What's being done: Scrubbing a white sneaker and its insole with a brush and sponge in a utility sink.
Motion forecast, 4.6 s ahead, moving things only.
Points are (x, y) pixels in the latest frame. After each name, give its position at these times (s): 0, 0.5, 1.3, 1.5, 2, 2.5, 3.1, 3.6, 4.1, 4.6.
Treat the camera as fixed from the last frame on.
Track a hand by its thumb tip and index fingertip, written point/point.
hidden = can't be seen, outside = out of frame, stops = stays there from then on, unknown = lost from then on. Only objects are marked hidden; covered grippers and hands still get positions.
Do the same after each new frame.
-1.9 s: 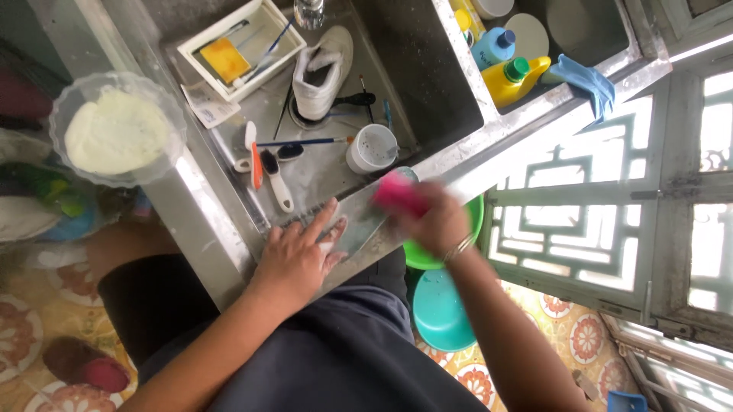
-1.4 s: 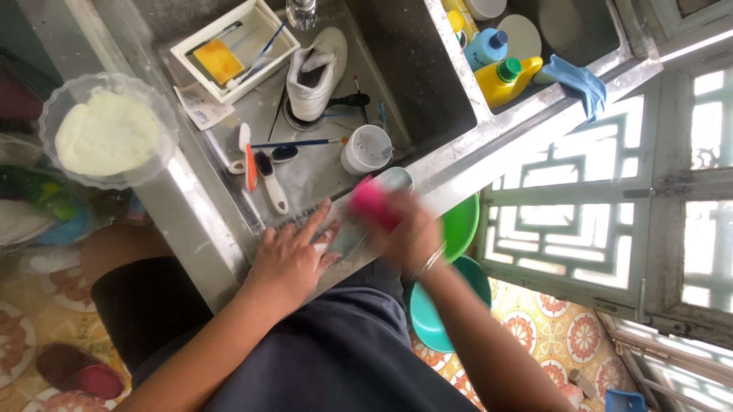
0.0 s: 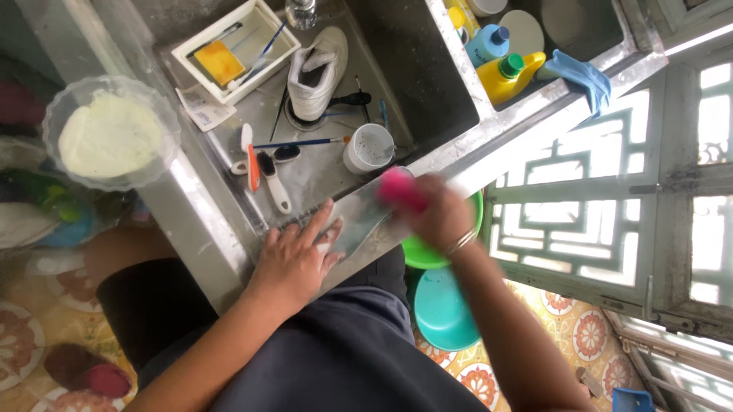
pink scrub brush: (402, 190) (390, 202) (400, 197) (372, 218) (408, 188) (372, 211) (388, 185) (380, 199) (357, 203) (383, 189)
light blue insole: (356, 217) (356, 216) (356, 217) (350, 211) (358, 211) (350, 215) (355, 218) (351, 220) (380, 191) (351, 219)
left hand: (337, 257)/(338, 224) (337, 255)/(339, 226) (338, 256)/(338, 226) (338, 255)/(337, 229) (336, 259)/(338, 226) (337, 255)/(338, 230) (341, 256)/(342, 235) (340, 252)/(327, 248) stops
right hand: (390, 213)/(402, 189) (392, 210)/(399, 189) (383, 222)/(398, 199) (378, 228)/(393, 204) (388, 209)/(403, 204) (377, 219)/(390, 200) (388, 189)/(407, 181) (365, 224)/(373, 200) (356, 211)/(372, 203) (364, 212)/(377, 198)

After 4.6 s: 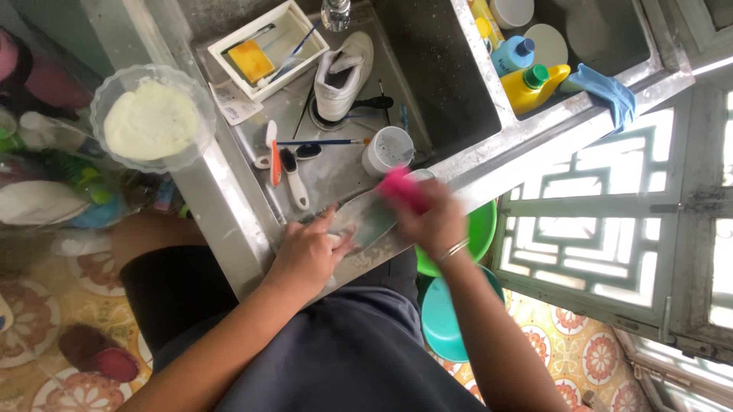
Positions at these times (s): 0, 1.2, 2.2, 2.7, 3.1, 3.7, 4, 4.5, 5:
pink scrub brush: (403, 190) (380, 215) (375, 225) (435, 174) (403, 82) (396, 65) (393, 58) (389, 47) hidden
light blue insole: (369, 217) (377, 195) (379, 195) (374, 207) (349, 130) (325, 96) (324, 105) (315, 103) (326, 113)
flexible chrome faucet sprayer: (336, 14) (336, 14) (336, 14) (336, 14) (336, 14) (336, 14) (336, 14) (346, 23) outside
left hand: (354, 246)/(345, 241) (352, 241)/(341, 239) (349, 239)/(338, 237) (348, 242)/(340, 237) (329, 156)/(322, 151) (317, 120)/(312, 117) (316, 125)/(310, 118) (308, 130)/(304, 120) (317, 137)/(313, 124)
right hand: (383, 211)/(396, 198) (390, 224)/(402, 198) (385, 231)/(399, 210) (425, 190)/(444, 171) (413, 73)/(428, 36) outside outside (367, 15)/(347, 30) outside

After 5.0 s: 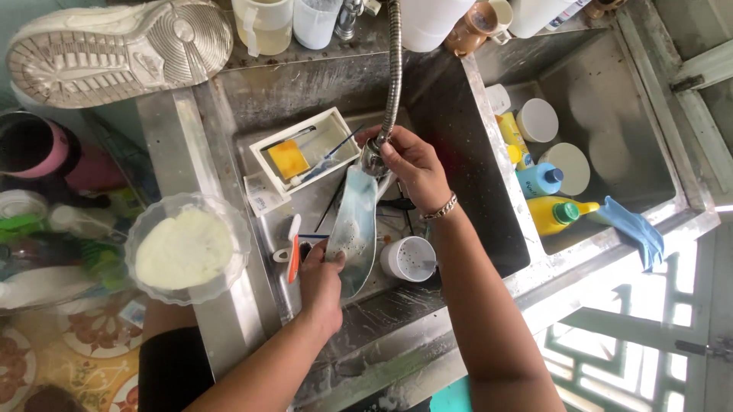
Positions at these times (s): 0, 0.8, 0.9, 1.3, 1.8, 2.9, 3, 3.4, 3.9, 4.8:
pink scrub brush: hidden hidden hidden hidden hidden (451, 225) (443, 257) (414, 266) (509, 275) (499, 317)
light blue insole: (354, 231) (357, 198) (357, 196) (358, 205) (349, 199) (405, 206) (409, 209) (404, 219) (399, 310) (416, 363)
left hand: (342, 256)/(339, 239) (345, 213)/(348, 202) (344, 210)/(349, 200) (355, 215)/(352, 207) (343, 208)/(339, 204) (374, 224)/(385, 209) (376, 226)/(387, 210) (371, 232)/(385, 220) (379, 320)/(383, 302) (373, 336)/(369, 304)
right hand: (384, 146)/(368, 134) (381, 164)/(369, 143) (382, 163)/(367, 143) (400, 112)/(374, 113) (379, 3)/(376, 8) (454, 208)/(460, 215) (442, 242)/(450, 251) (403, 268)/(402, 262) (518, 283)/(522, 278) (477, 369)/(491, 313)

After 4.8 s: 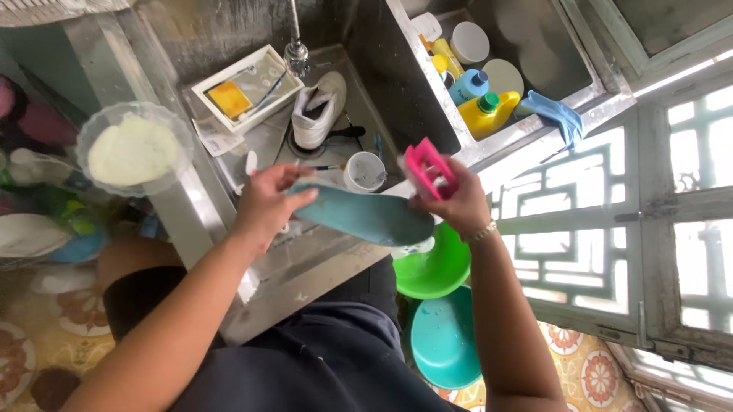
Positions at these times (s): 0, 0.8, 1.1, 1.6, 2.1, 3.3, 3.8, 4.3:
pink scrub brush: (431, 169) (400, 186) (412, 185) (373, 214) (383, 205) (368, 206) (412, 174) (388, 187)
light blue insole: (361, 215) (360, 207) (362, 205) (353, 201) (354, 206) (367, 192) (367, 202) (359, 207)
left hand: (314, 191)/(309, 169) (347, 241)/(346, 222) (346, 241)/(346, 226) (345, 242)/(348, 228) (347, 240)/(343, 233) (345, 241)/(339, 239) (344, 242)/(347, 232) (343, 244)/(341, 239)
right hand: (415, 211)/(422, 165) (395, 201)/(404, 178) (396, 209)/(408, 189) (369, 229)/(376, 206) (384, 202)/(394, 203) (378, 207)/(390, 201) (402, 187)/(420, 190) (368, 208)/(382, 194)

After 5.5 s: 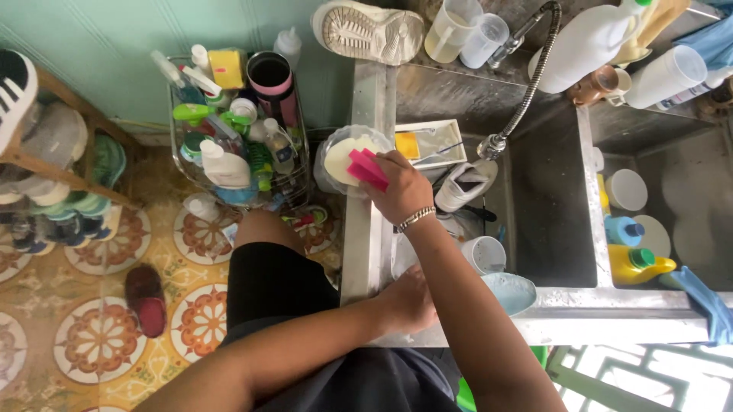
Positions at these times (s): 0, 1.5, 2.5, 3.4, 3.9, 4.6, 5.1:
pink scrub brush: (368, 168) (483, 307) (514, 297) (478, 294) (504, 291) (468, 287) (524, 278)
light blue insole: (493, 294) (476, 280) (473, 284) (473, 278) (467, 288) (493, 281) (474, 289)
left hand: (443, 308)/(456, 287) (446, 308)/(432, 305) stops
right hand: (362, 185)/(371, 160) (478, 309)/(499, 306) (496, 302)/(512, 301) (475, 298)/(492, 297) (488, 298)/(504, 301) (471, 293)/(482, 287) (496, 283)/(510, 283)

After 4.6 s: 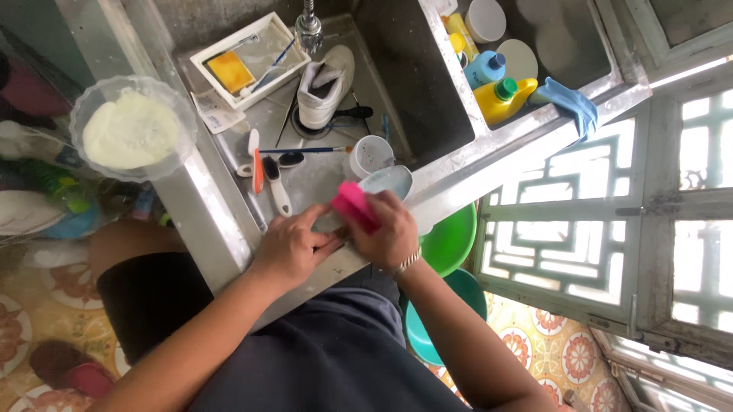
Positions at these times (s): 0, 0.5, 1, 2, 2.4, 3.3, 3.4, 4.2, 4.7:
pink scrub brush: (356, 207) (403, 168) (372, 186) (392, 165) (385, 167) (399, 180) (401, 180) (361, 215) (420, 180)
light blue insole: (374, 189) (360, 206) (347, 212) (356, 210) (355, 211) (356, 211) (357, 211) (365, 193) (366, 207)
right hand: (361, 212)/(368, 199) (382, 187)/(395, 179) (368, 195)/(385, 184) (375, 182)/(394, 173) (366, 185)/(386, 177) (385, 193)/(407, 189) (388, 194)/(406, 190) (353, 230)/(366, 212) (398, 192)/(417, 194)

